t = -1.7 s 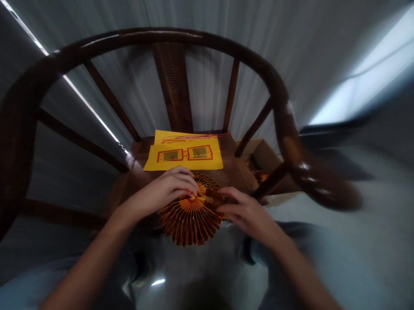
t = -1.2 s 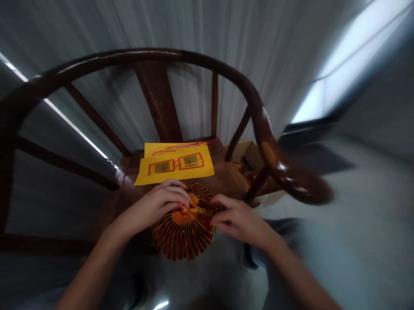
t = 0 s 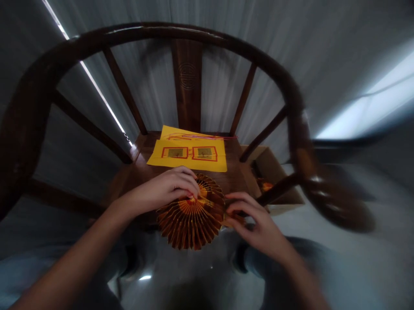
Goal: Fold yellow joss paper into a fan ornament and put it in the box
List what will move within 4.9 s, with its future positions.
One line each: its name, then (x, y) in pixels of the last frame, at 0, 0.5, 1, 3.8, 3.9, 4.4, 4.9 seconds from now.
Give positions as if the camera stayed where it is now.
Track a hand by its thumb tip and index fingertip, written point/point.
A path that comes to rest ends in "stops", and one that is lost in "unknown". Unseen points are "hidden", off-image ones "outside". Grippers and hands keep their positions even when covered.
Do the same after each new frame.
right hand: (232, 216)/(228, 213) (234, 216)/(230, 217) (234, 222)/(229, 222) unknown

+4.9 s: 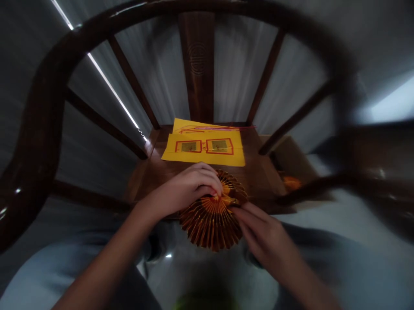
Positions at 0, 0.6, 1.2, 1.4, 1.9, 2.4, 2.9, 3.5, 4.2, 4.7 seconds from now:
right hand: (242, 218)/(227, 213) (240, 211)/(228, 208) (232, 208)/(224, 211) (230, 206)/(222, 209) (228, 203)/(219, 206) (228, 201)/(217, 204) (232, 204)/(222, 208) (231, 204)/(222, 206) (229, 202)/(221, 206) (227, 201)/(219, 203)

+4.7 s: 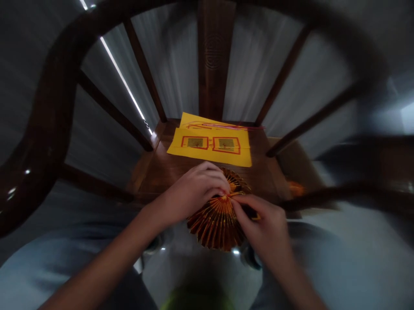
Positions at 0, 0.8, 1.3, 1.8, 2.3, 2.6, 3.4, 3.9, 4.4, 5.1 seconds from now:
right hand: (237, 199)/(229, 201) (234, 203)/(223, 207) (274, 213)/(248, 211) (269, 211)/(251, 210) (257, 215)/(255, 218) (261, 213)/(254, 216) (257, 209)/(254, 212) (252, 214)/(249, 214) (250, 208)/(250, 216) (264, 214)/(256, 220)

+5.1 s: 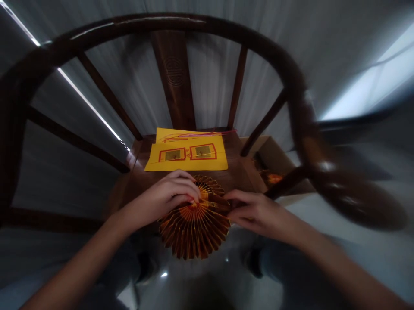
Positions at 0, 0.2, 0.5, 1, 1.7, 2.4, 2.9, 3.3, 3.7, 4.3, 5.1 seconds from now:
right hand: (235, 216)/(230, 224) (234, 218)/(231, 227) (242, 206)/(230, 203) (245, 219)/(241, 225) (241, 219)/(239, 218) (237, 206)/(242, 212) (237, 200)/(234, 206) (233, 198)/(230, 202) (233, 214)/(225, 212) (232, 225)/(224, 221) (221, 224)/(220, 224)

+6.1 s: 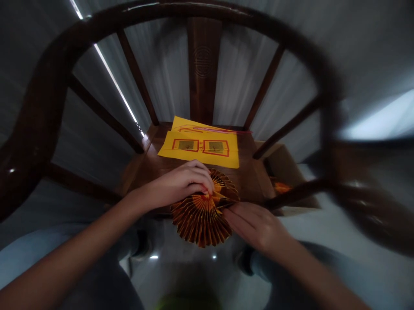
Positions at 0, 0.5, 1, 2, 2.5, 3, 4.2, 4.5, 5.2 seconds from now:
right hand: (232, 217)/(223, 216) (228, 207)/(222, 209) (222, 204)/(218, 209) (222, 205)/(215, 210) (220, 202)/(212, 205) (218, 198)/(209, 203) (219, 199)/(210, 200) (217, 201)/(207, 204) (250, 203)/(237, 209)

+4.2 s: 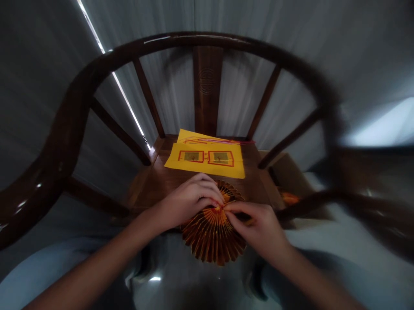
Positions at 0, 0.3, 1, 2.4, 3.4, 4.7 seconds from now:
right hand: (229, 211)/(221, 212) (228, 213)/(218, 216) (261, 215)/(248, 221) (253, 223)/(248, 228) (254, 209)/(258, 216) (255, 207)/(252, 213)

